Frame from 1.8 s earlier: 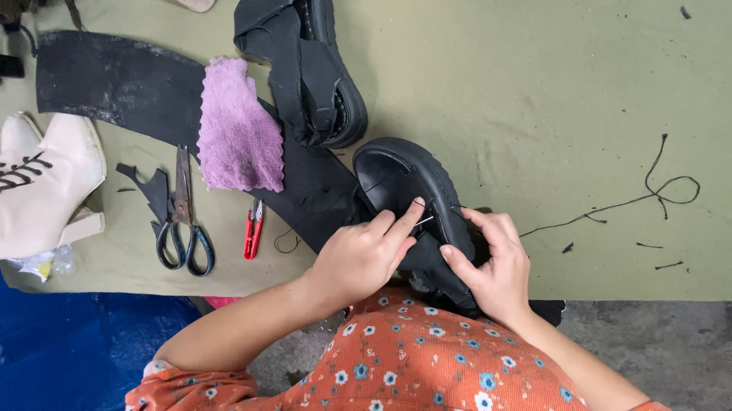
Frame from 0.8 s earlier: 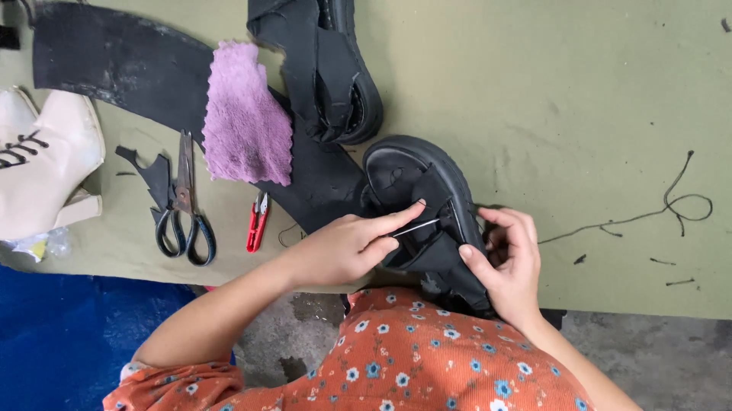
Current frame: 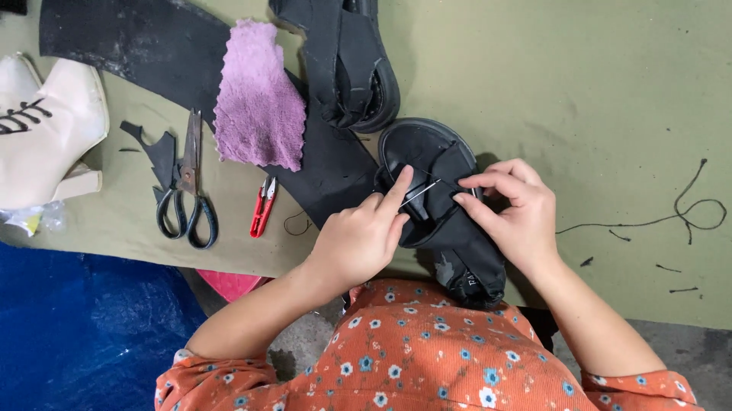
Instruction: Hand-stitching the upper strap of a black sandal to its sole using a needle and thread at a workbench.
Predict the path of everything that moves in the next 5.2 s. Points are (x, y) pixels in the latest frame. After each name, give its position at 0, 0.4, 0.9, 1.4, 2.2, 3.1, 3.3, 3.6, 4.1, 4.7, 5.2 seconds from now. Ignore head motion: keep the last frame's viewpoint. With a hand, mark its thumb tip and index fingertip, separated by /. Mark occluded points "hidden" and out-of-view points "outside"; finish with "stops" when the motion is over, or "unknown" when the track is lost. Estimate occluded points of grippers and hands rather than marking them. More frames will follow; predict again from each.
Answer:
stitching awl with wooden handle: (403, 203) (402, 206) (399, 201) (437, 185) (422, 177) (432, 181) (431, 182) (426, 179) (429, 178) (429, 181) (423, 177)
long black thread: (646, 224) (645, 224) (648, 225) (653, 223) (652, 222) (652, 220) (653, 220) (651, 220) (657, 218) (660, 214) (628, 229)
left hand: (399, 217)/(409, 170) (400, 218)/(406, 169) (407, 217)/(406, 178) (454, 193)/(453, 169) (442, 187)/(441, 184) (447, 186)/(446, 177) (446, 187)/(440, 187) (440, 181)/(431, 187) (441, 183)/(433, 181) stops
right hand: (459, 196)/(464, 180) (456, 188)/(458, 177) (467, 180)/(466, 178) (481, 179)/(474, 182) (471, 188)/(471, 178) (457, 187)/(462, 180) (461, 182)/(464, 176) (460, 175)/(460, 167) (458, 182)/(458, 175) (479, 196)/(484, 203) unknown

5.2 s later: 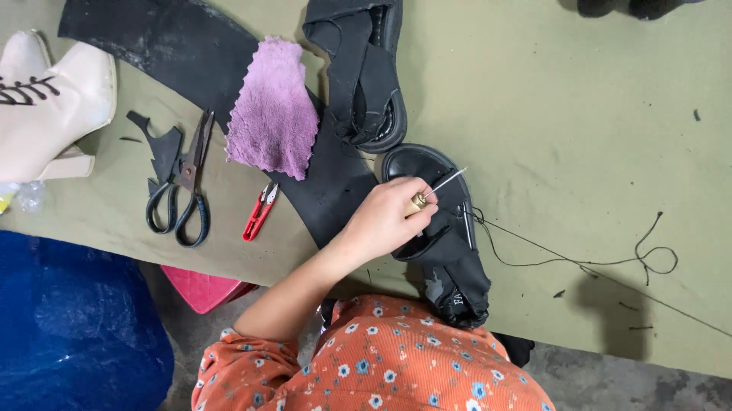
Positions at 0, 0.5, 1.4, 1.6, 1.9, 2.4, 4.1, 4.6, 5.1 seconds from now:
stitching awl with wooden handle: (420, 200) (411, 304) (458, 137) (453, 145) (453, 148) (458, 146) (459, 161) (458, 166) (426, 191)
long black thread: (595, 263) (598, 263) (627, 257) (627, 257) (628, 254) (627, 253) hidden hidden (557, 279)
left hand: (432, 206)/(430, 204) (440, 328)/(450, 337) (439, 143)/(459, 131) (438, 143)/(449, 144) (441, 145)/(447, 152) (442, 144)/(446, 154) (460, 154)/(441, 169) (450, 168)/(432, 181) (415, 199)/(443, 172)

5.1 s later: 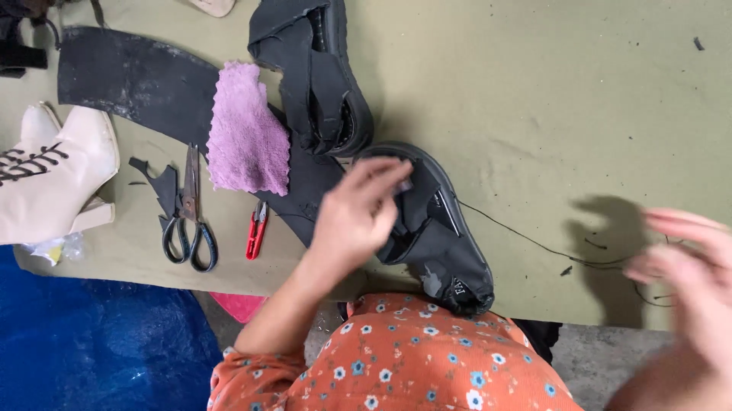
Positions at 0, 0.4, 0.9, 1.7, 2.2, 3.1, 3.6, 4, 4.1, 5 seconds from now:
black sandal: (430, 228) (424, 226) (426, 221) (413, 228) (411, 237) (411, 237) (434, 221) (434, 221) (434, 221) (421, 227)
stitching awl with wooden handle: (395, 190) (410, 212) (387, 222) (355, 229) (345, 229) (295, 351) (311, 293) (319, 262) (335, 240) (395, 238)
long black thread: (566, 256) (602, 235) (588, 217) (598, 200) (596, 217) (584, 231) (588, 234) (590, 192) (591, 183) (589, 183)
left hand: (385, 199)/(408, 166) (412, 214)/(409, 212) (401, 224)/(404, 228) (373, 233)/(385, 243) (365, 235)/(377, 247) (285, 376)/(358, 368) (282, 406)/outside (335, 235)/(353, 242) (360, 214)/(374, 207) (397, 249)/(411, 211)
right hand: (654, 257)/(656, 226) (514, 191)/(510, 178) unknown

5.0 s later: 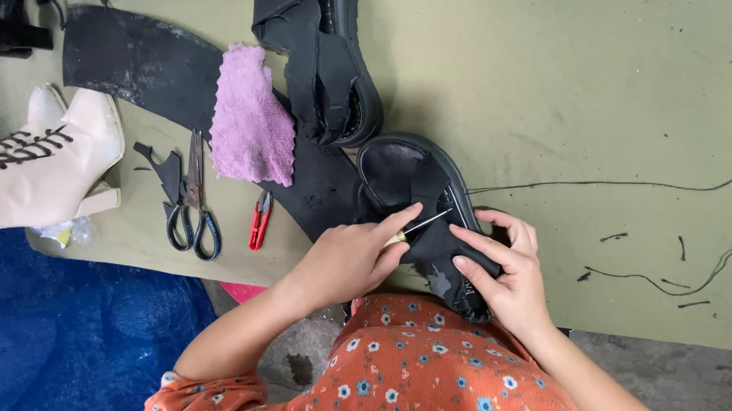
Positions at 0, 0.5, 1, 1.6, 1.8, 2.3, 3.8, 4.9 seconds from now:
black sandal: (429, 223) (429, 223) (428, 223) (428, 224) (429, 224) (428, 222) (419, 215) (418, 211)
stitching awl with wooden handle: (400, 235) (399, 230) (398, 231) (407, 228) (405, 231) (411, 228) (426, 213) (431, 211)
left hand: (401, 248)/(418, 207) (398, 242)/(415, 204) (397, 241)/(416, 203) (402, 241)/(419, 209) (404, 244)/(408, 209) (410, 243)/(387, 241) (396, 224)/(395, 219) (426, 229)/(410, 224)
right hand: (456, 260)/(455, 227) (457, 254)/(454, 230) (456, 253)/(453, 229) (456, 254)/(453, 231) (456, 256)/(455, 232) (443, 272)/(452, 233) (453, 255)/(459, 230) (453, 252)/(458, 230)

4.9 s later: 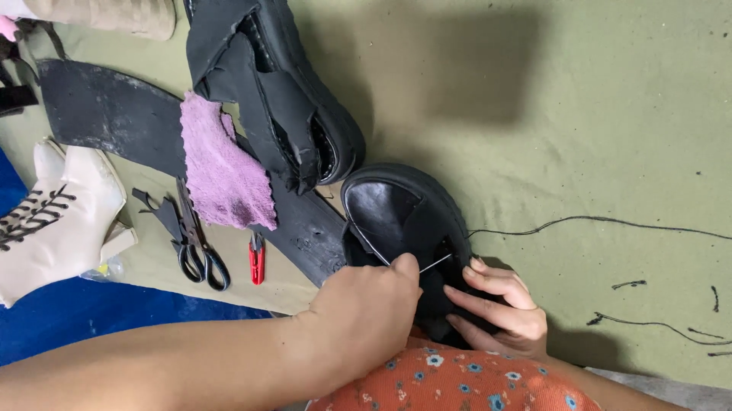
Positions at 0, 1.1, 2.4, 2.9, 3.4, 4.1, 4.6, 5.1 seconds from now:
black sandal: (416, 247) (419, 249) (423, 259) (423, 255) (425, 253) (442, 273) (435, 294) (431, 302)
stitching awl with wooden handle: (420, 272) (412, 272) (409, 283) (414, 271) (420, 267) (416, 276) (401, 291) (404, 302)
long black thread: (629, 224) (629, 224) (629, 224) (629, 224) (629, 224) (629, 224) outside outside
left hand: (415, 293)/(398, 290) (414, 289)/(395, 280) (407, 301)/(424, 246) (413, 294)/(419, 242) (420, 289)/(416, 245) (417, 291)/(407, 252) (404, 306)/(401, 273) (405, 315)/(403, 283)
right hand: (448, 313)/(452, 292) (452, 315)/(453, 290) (457, 318)/(456, 296) (456, 316)/(455, 293) (455, 316)/(457, 291) (550, 356)/(533, 340) (545, 307)/(534, 306) (529, 335)/(516, 326)

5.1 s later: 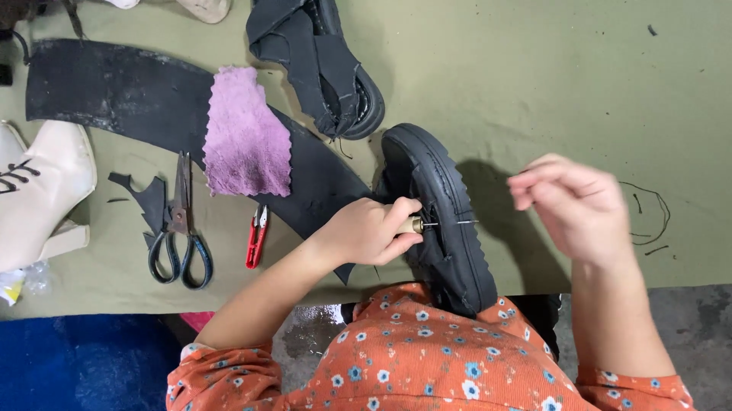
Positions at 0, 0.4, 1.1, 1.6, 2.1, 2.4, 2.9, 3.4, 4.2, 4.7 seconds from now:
black sandal: (439, 219) (440, 216) (444, 214) (445, 215) (450, 214) (455, 210) (452, 205) (445, 205) (445, 191) (448, 186)
stitching awl with wooden handle: (414, 225) (418, 222) (420, 221) (420, 222) (429, 222) (434, 219) (427, 223) (430, 218) (417, 210) (409, 209)
long black thread: (652, 192) (622, 181) (614, 178) (607, 186) (606, 187) (602, 200) (600, 208) (598, 207) (589, 190) (585, 190)
left hand: (416, 237)/(412, 208) (420, 234)/(416, 206) (421, 232)/(423, 205) (418, 233)/(421, 205) (429, 235)/(429, 207) (438, 232)/(435, 196) (431, 232)/(438, 197) (438, 230)/(423, 217) (432, 218)/(395, 220) (423, 216)/(386, 219)
right hand: (532, 190)/(521, 184) (498, 205)/(486, 198) (495, 229)/(497, 225) (517, 229)/(502, 227) (497, 229)/(496, 222) (534, 227)/(514, 240) (508, 231)/(532, 249) (463, 234)/(504, 225) (462, 223)/(507, 225) (468, 216)/(506, 233)

